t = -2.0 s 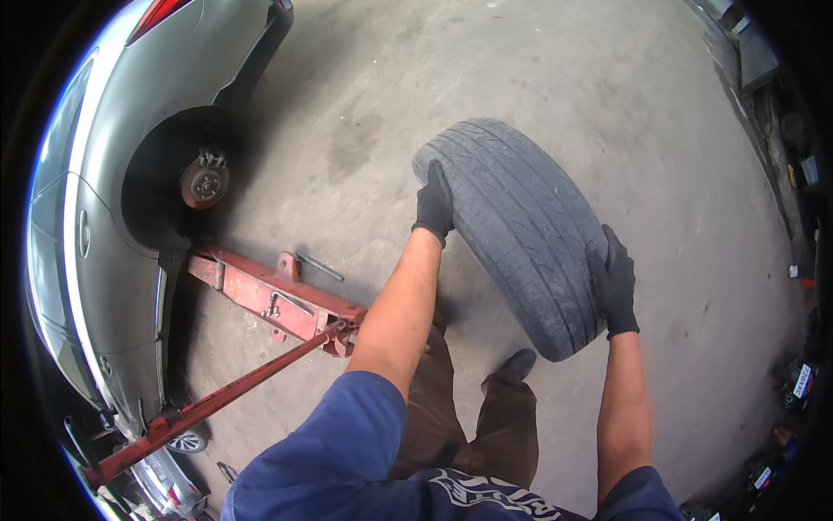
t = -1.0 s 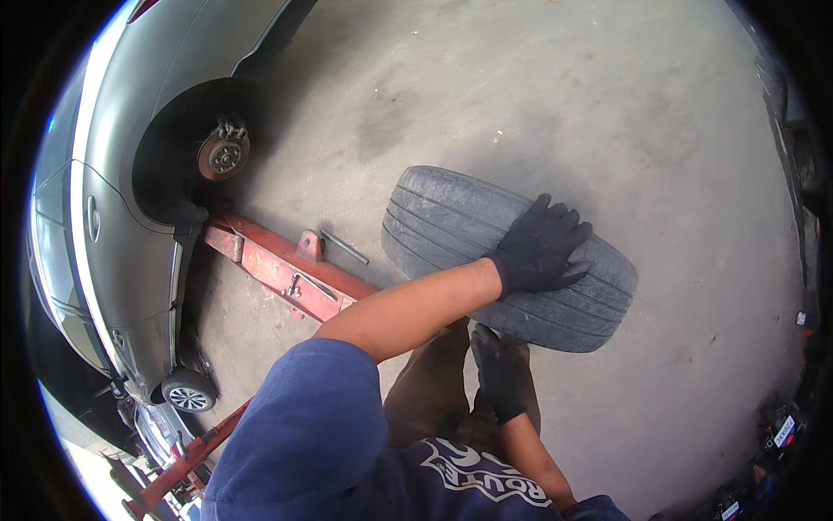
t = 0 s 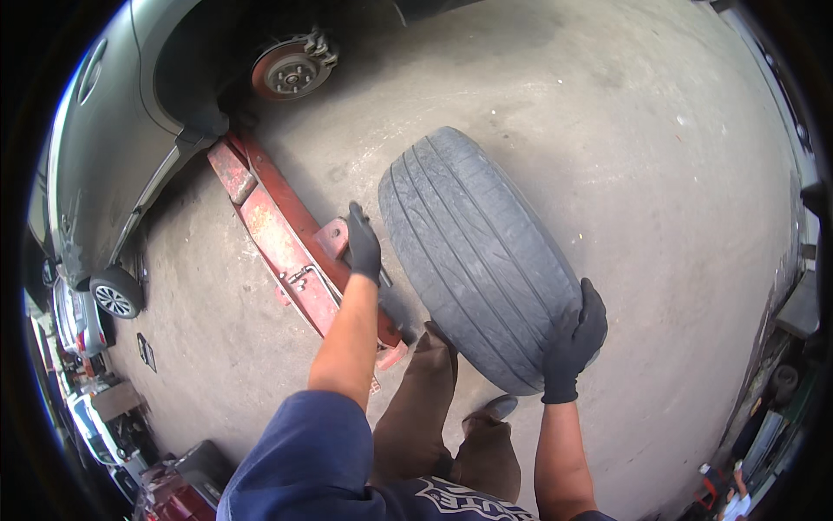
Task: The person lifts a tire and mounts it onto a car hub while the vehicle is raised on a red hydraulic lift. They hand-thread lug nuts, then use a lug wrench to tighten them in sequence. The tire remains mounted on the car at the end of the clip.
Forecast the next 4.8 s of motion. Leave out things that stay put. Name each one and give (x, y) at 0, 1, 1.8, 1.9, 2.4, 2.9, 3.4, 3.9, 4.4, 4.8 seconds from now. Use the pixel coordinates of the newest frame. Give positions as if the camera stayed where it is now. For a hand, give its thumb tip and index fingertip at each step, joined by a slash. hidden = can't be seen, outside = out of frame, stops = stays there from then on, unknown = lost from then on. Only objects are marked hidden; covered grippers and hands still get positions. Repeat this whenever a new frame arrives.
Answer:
car wheel with tire: (479, 258) (312, 155) (290, 125) (293, 125) (294, 133) (292, 127) (234, 107) (236, 90) (249, 85) (259, 83)
left hand: (351, 206)/(357, 201) (339, 232)/(348, 207) unknown
right hand: (569, 303)/(591, 281) (286, 142)/(291, 98) (319, 102)/(305, 76) (322, 96)/(313, 76) (280, 110)/(305, 118) (275, 106)/(312, 107) (228, 77)/(258, 72) (242, 41)/(240, 26) (237, 36)/(246, 28) (253, 23)/(260, 17)

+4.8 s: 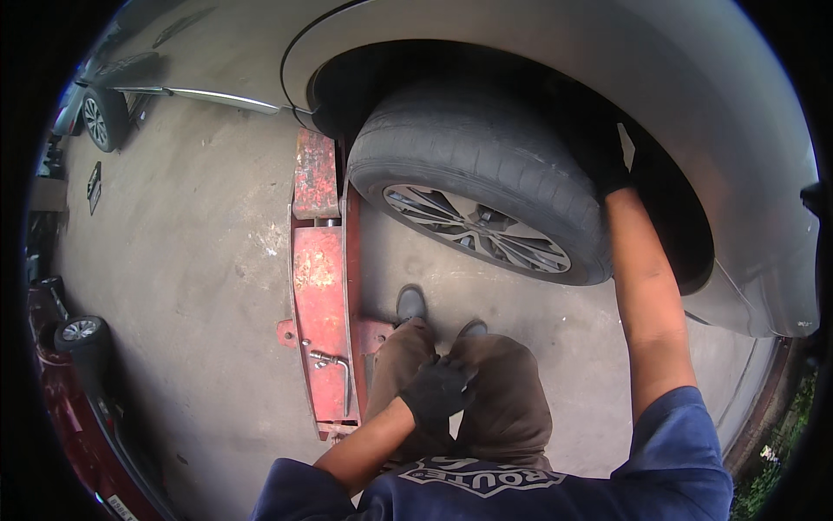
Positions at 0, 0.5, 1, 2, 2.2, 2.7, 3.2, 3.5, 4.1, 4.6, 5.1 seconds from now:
car wheel with tire: (479, 186) (491, 187) (500, 190) (494, 176) (489, 175) (485, 179) (487, 171) (486, 172) (488, 167) (493, 175) (492, 174)
left hand: (470, 391)/(467, 371) (419, 174)/(431, 161) (415, 168)/(432, 148) (422, 172)/(427, 151) (419, 164)/(428, 149) (425, 146)/(449, 130) (419, 123)/(450, 119) (414, 111)/(443, 117) (420, 114)/(419, 91) (440, 141)/(436, 106) (404, 114)/(420, 106)
right hand: (562, 120)/(564, 107) (597, 116)/(602, 99) (539, 262)/(510, 254) (527, 236)/(519, 217) (527, 230)/(517, 211) (530, 217)/(522, 198) (511, 193)/(512, 183) (514, 194)/(516, 186) (511, 197)/(514, 192) (518, 199)/(523, 194) (511, 208)/(516, 201)

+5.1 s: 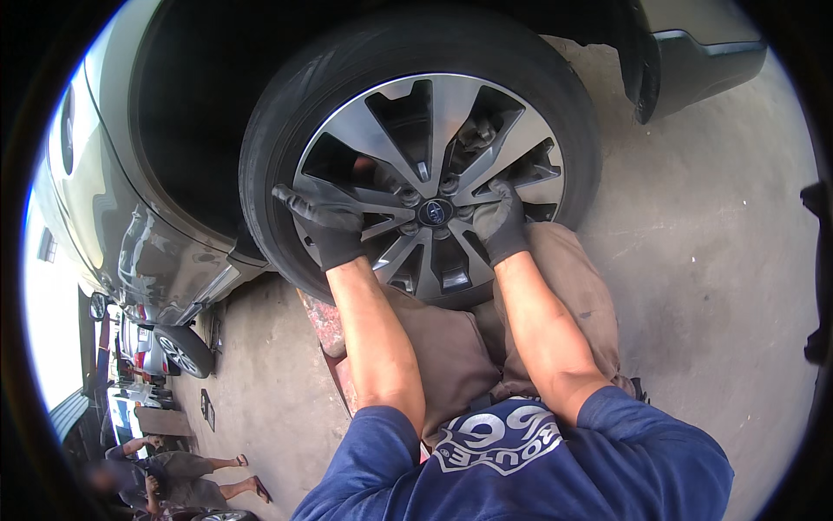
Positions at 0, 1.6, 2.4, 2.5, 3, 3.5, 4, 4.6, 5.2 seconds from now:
car wheel with tire: (424, 167) (432, 173) (448, 158) (448, 157) (437, 153) (437, 155) (438, 150) (433, 149) (430, 156)
left hand: (302, 194)/(292, 175) (306, 177)/(335, 164) (333, 259)/(318, 265) (331, 258)/(315, 263) (317, 254)/(306, 264) (303, 255)/(297, 253) (259, 167)/(244, 161) stops
right hand: (492, 180)/(493, 171) (556, 165)/(554, 166) (634, 136)/(654, 130) (635, 141)/(656, 138) (613, 131)/(625, 126) (628, 141)/(635, 137) (606, 184)/(607, 179) (605, 172)/(595, 163) (611, 132)/(621, 129)

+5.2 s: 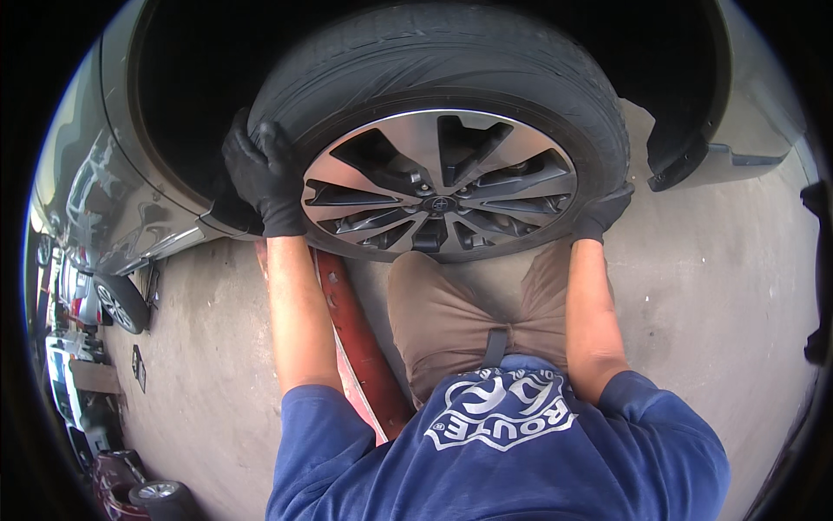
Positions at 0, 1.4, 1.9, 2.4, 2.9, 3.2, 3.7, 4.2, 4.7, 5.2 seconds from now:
chrome lug nut: hidden (346, 423) (481, 288) (473, 190) (469, 191) (468, 193) (464, 193) (456, 202) (469, 222) (479, 207)
left hand: (269, 120)/(243, 108) (347, 423)/(357, 424) (470, 288)/(481, 300) (450, 286)/(456, 298) (446, 302)/(456, 308) (440, 305)/(452, 310) (438, 306)/(451, 310) (428, 301)/(443, 303) (428, 290)/(442, 290) (443, 301)/(448, 302)
right hand: (612, 177)/(620, 176) (621, 170)/(641, 160) (481, 303)/(467, 279) (464, 198)/(475, 194) (464, 191)/(471, 194) (465, 190)/(475, 190) (473, 188)/(468, 194) (464, 194)/(460, 199) (487, 222)/(471, 209) (475, 214)/(488, 201)

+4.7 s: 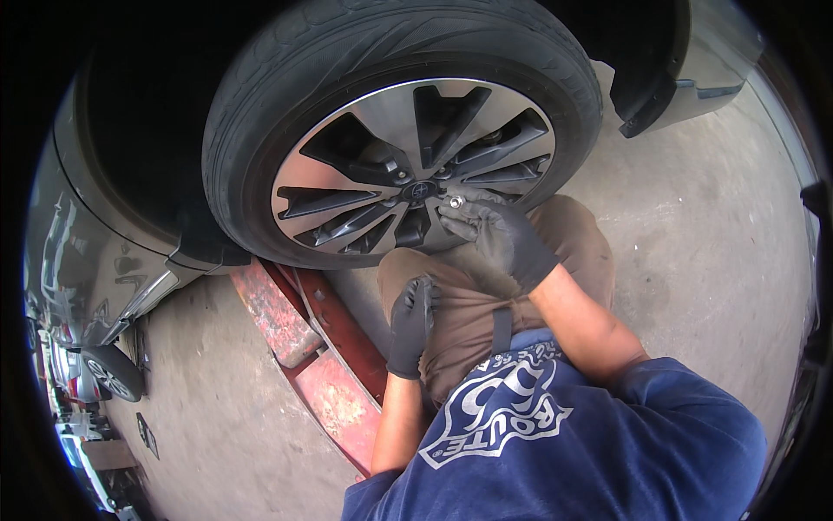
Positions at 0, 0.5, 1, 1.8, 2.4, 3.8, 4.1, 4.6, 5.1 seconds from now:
chrome lug nut: (454, 202) (458, 187) (443, 174) (438, 181) (443, 174) stops
chrome lug nut: hidden hidden hidden hidden hidden hidden (403, 500) (376, 453) (345, 390)
left hand: (424, 284)/(437, 281) (440, 292)/(445, 292) (437, 294)/(443, 292) (434, 294)/(442, 291) (432, 295)/(440, 291) (425, 497)/(417, 497) (406, 497)/(395, 495) (345, 414)/(326, 401) (345, 392)/(349, 379)
right hand: (473, 198)/(452, 189) (456, 195)/(467, 179) (440, 184)/(456, 172) (443, 170)/(439, 184) (441, 169)/(442, 181) (469, 151)/(453, 160) (466, 183)/(454, 195) (460, 215)/(452, 228) (456, 256)/(448, 244)

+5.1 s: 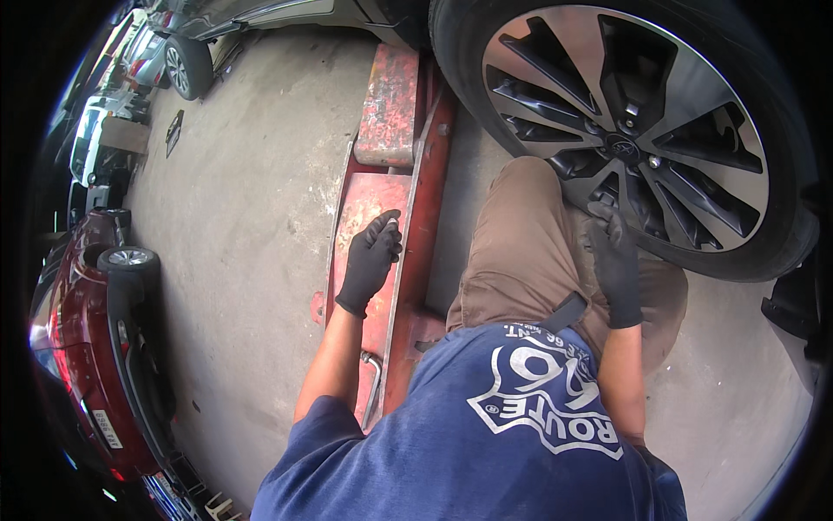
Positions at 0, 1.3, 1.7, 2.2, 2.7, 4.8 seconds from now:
chrome lug nut: (392, 223) (611, 124) (610, 125) (607, 123) (611, 118) (637, 119)
left hand: (391, 224)/(404, 217) (610, 114)/(624, 137) (614, 118)/(619, 136) (614, 122)/(614, 147) (605, 108)/(618, 134) (357, 350)/(346, 348)

